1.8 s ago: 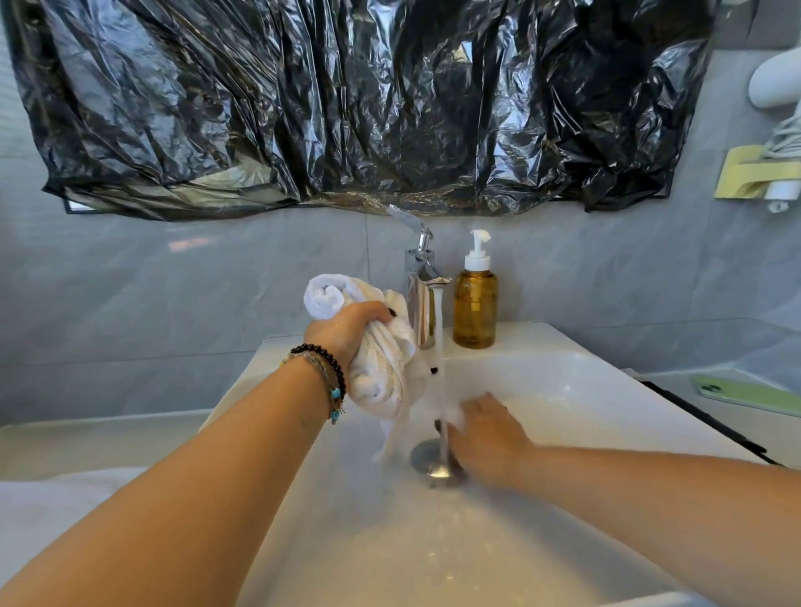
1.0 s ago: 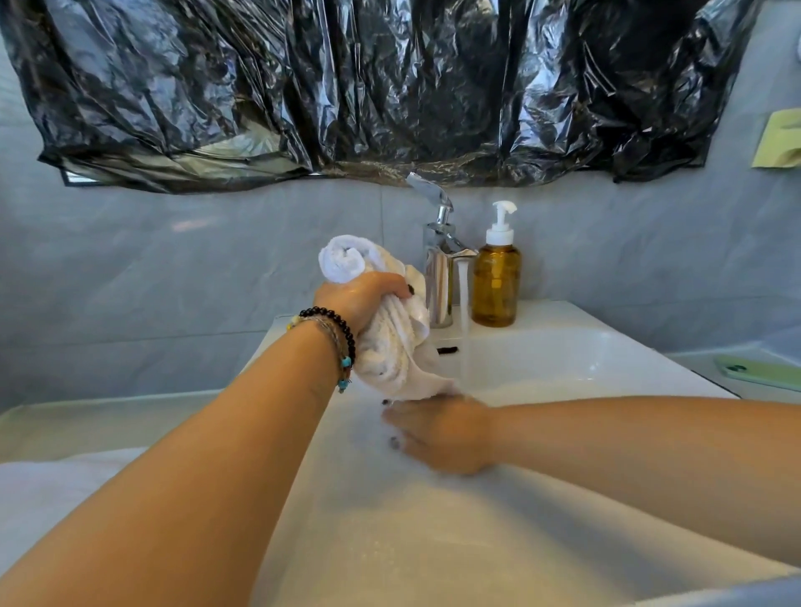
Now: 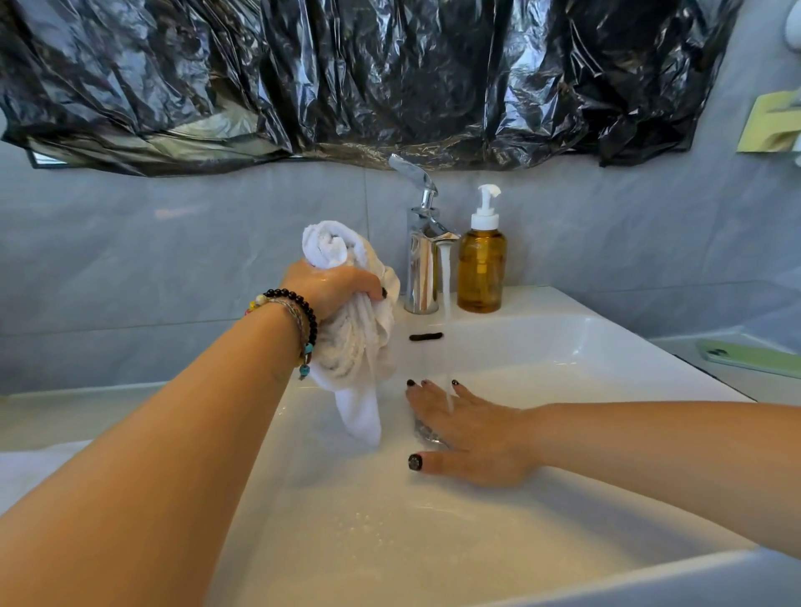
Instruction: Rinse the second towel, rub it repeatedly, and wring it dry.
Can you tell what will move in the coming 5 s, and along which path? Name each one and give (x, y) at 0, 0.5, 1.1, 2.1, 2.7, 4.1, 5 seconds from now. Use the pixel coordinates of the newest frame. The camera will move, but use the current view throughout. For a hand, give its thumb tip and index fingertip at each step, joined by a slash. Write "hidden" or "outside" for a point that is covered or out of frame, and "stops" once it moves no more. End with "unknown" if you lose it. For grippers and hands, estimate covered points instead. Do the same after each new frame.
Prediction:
white towel with orange lettering: (353, 325) (350, 322) (480, 397) (465, 458) (462, 424) (446, 416) (457, 386)
left hand: (387, 286)/(354, 277) (390, 283)/(357, 270) (440, 382)/(446, 359) (448, 413)/(446, 372) (460, 295)/(449, 325) (337, 256)/(343, 284) (420, 372)/(378, 332)
right hand: (411, 458)/(407, 387) (410, 424)/(406, 385) (489, 317)/(514, 331) (494, 365)/(492, 340) (475, 329)/(491, 329) (442, 339)/(469, 346) (516, 401)/(501, 312)

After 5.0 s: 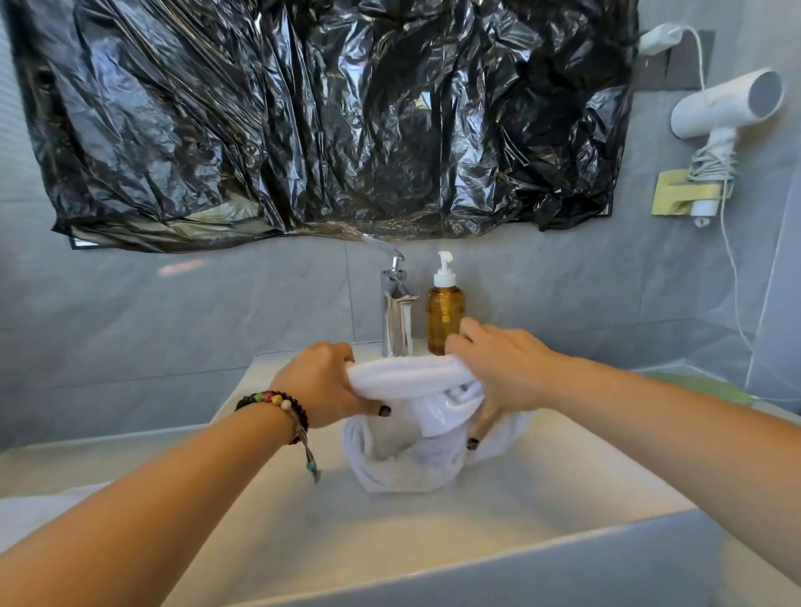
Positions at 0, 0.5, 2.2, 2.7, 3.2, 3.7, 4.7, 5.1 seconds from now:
white towel with orange lettering: (419, 419) (414, 418) (400, 340) (416, 460) (409, 463) (412, 413) (476, 313) (419, 416)
left hand: (388, 408)/(353, 376) (363, 345)/(344, 353) (387, 244)/(363, 244) (401, 453)/(367, 433) (405, 430)/(388, 438) (386, 345)/(359, 341) (442, 420)/(428, 390) (433, 359)/(417, 325)
right hand: (466, 429)/(453, 356) (464, 329)/(464, 336) (447, 216)/(448, 220) (444, 398)/(442, 394) (423, 417)/(421, 426) (465, 333)/(457, 331) (519, 200)/(505, 210) (466, 429)/(484, 395)

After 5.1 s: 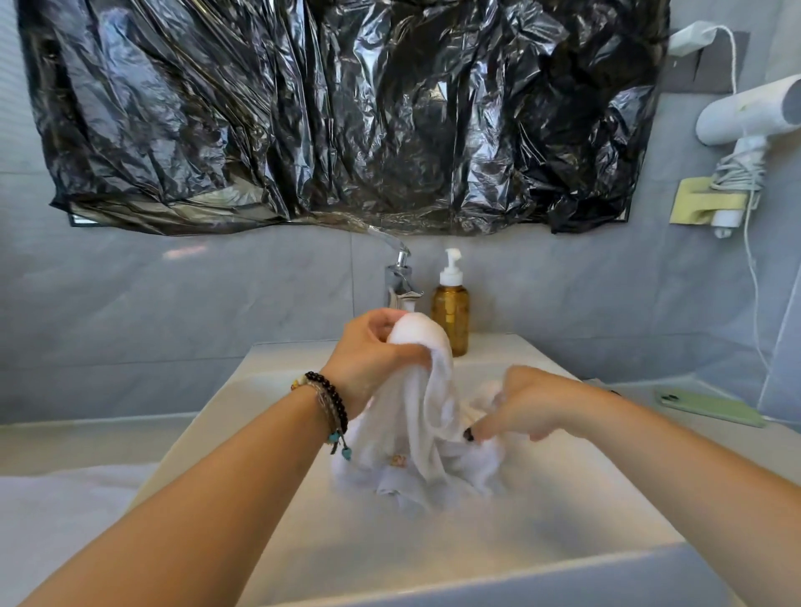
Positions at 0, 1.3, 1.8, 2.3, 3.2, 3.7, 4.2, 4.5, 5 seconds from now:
white towel with orange lettering: (417, 419) (369, 493) (396, 460) (416, 434) (363, 379) (340, 441) (379, 424) (418, 392) (407, 379)
right hand: (465, 435)/(486, 400) (415, 423)/(378, 384) unknown

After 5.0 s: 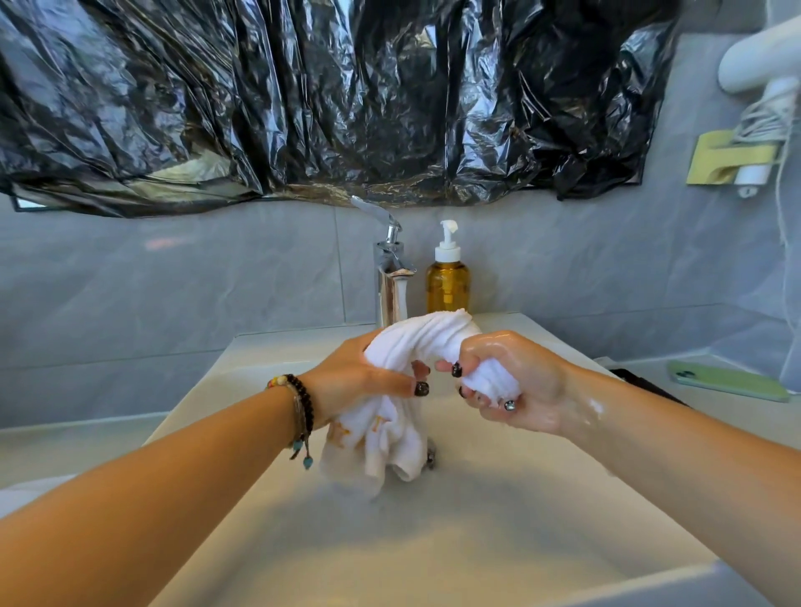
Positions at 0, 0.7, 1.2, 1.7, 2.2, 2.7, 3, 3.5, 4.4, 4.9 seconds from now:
white towel with orange lettering: (400, 369) (400, 432) (392, 403) (468, 423) (426, 392) (391, 379) (392, 379) (384, 411) (415, 371) (407, 371)
left hand: (422, 395)/(426, 347) (458, 418)/(446, 401) (429, 389)/(403, 369) (428, 371)/(429, 335) (414, 382)/(393, 331) (427, 315)/(427, 330) (422, 332)/(436, 335) (441, 387)/(445, 388) (409, 388)/(402, 358) (390, 369)/(385, 338)
right hand: (456, 376)/(443, 373) (458, 360)/(447, 344) (432, 333)/(431, 325) unknown

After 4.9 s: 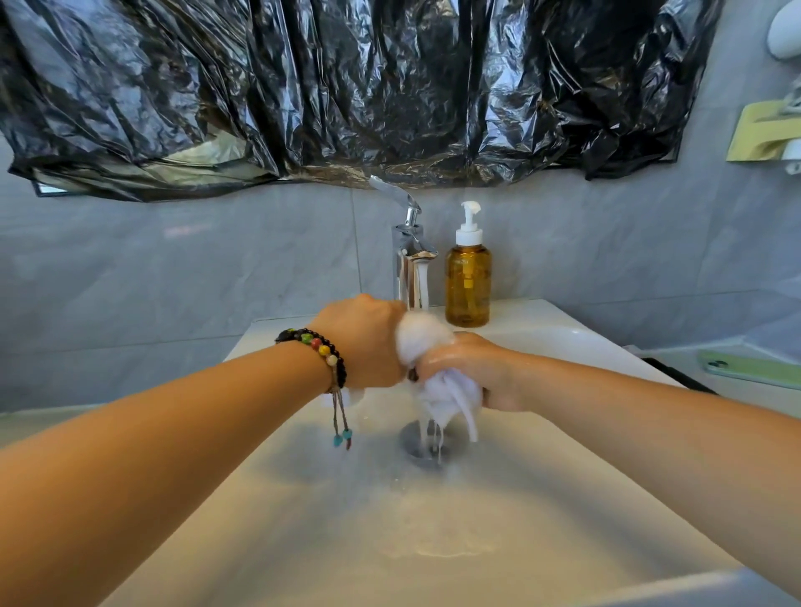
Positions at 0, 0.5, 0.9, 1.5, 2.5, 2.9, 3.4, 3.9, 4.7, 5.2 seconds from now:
white towel with orange lettering: (428, 357) (349, 400) (363, 393) (376, 326) (376, 326) (291, 316) (306, 315) (341, 345) (425, 349) (467, 348)
left hand: (410, 355)/(405, 323) (385, 368)/(374, 369) (400, 354)/(390, 363) (390, 283)/(379, 300) (391, 284)/(402, 290) (335, 281)/(337, 281) (338, 299)/(332, 302) (376, 322)/(366, 323) (430, 329)/(436, 328) (453, 338)/(442, 321)
right hand: (417, 380)/(412, 376) (378, 293)/(367, 311) (429, 285)/(411, 290) (433, 334)/(427, 345) (465, 340)/(455, 346) (411, 305)/(391, 307) (257, 506)/(263, 445) (458, 395)/(467, 377) (436, 319)/(438, 332) (532, 280)/(519, 306)

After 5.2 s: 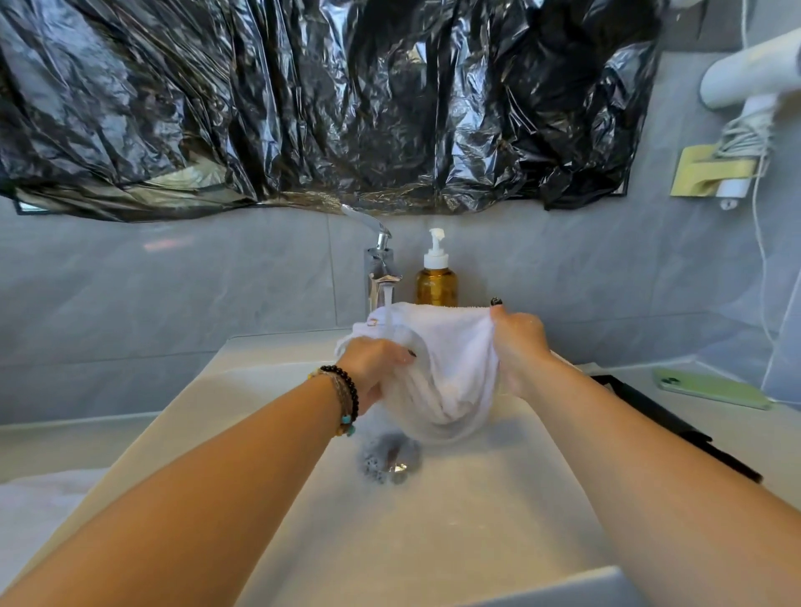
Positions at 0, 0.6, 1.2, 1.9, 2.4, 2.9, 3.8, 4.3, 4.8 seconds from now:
white towel with orange lettering: (432, 365) (404, 363) (400, 386) (406, 404) (385, 422) (387, 417) (354, 486) (360, 446) (366, 418)
left hand: (417, 356)/(409, 340) (396, 334)/(404, 323) (394, 318)/(387, 323) (381, 315)/(400, 310) (398, 357)/(366, 347) (298, 327)/(304, 338) (387, 452)/(385, 443) (377, 364)/(363, 372) (392, 345)/(412, 352)
right hand: (492, 302)/(481, 326) (365, 364)/(397, 315) (427, 308)/(439, 329) (409, 363)/(407, 319) (420, 294)/(456, 315) (449, 292)/(487, 316) (387, 498)/(377, 417) (415, 395)/(414, 370) (390, 338)/(373, 315)

